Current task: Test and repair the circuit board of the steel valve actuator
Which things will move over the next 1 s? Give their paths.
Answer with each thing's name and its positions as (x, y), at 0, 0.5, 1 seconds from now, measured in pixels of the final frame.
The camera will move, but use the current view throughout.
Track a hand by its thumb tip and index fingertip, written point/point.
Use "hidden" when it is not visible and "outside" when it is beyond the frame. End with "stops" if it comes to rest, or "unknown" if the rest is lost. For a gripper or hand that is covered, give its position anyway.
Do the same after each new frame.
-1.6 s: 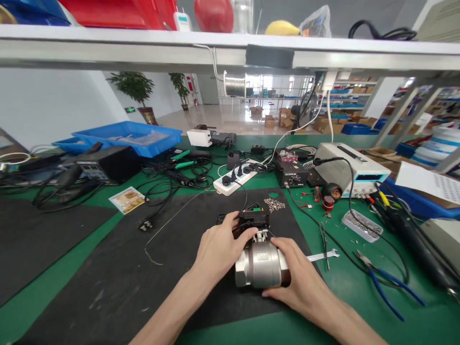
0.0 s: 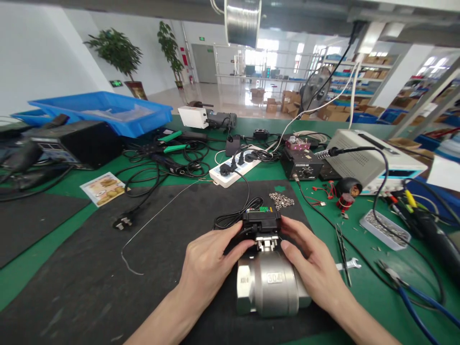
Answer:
left hand: (247, 244)/(243, 225) (246, 238)/(256, 225) (265, 237)/(265, 223)
right hand: (285, 242)/(281, 218) (293, 239)/(292, 230) (293, 239)/(290, 232)

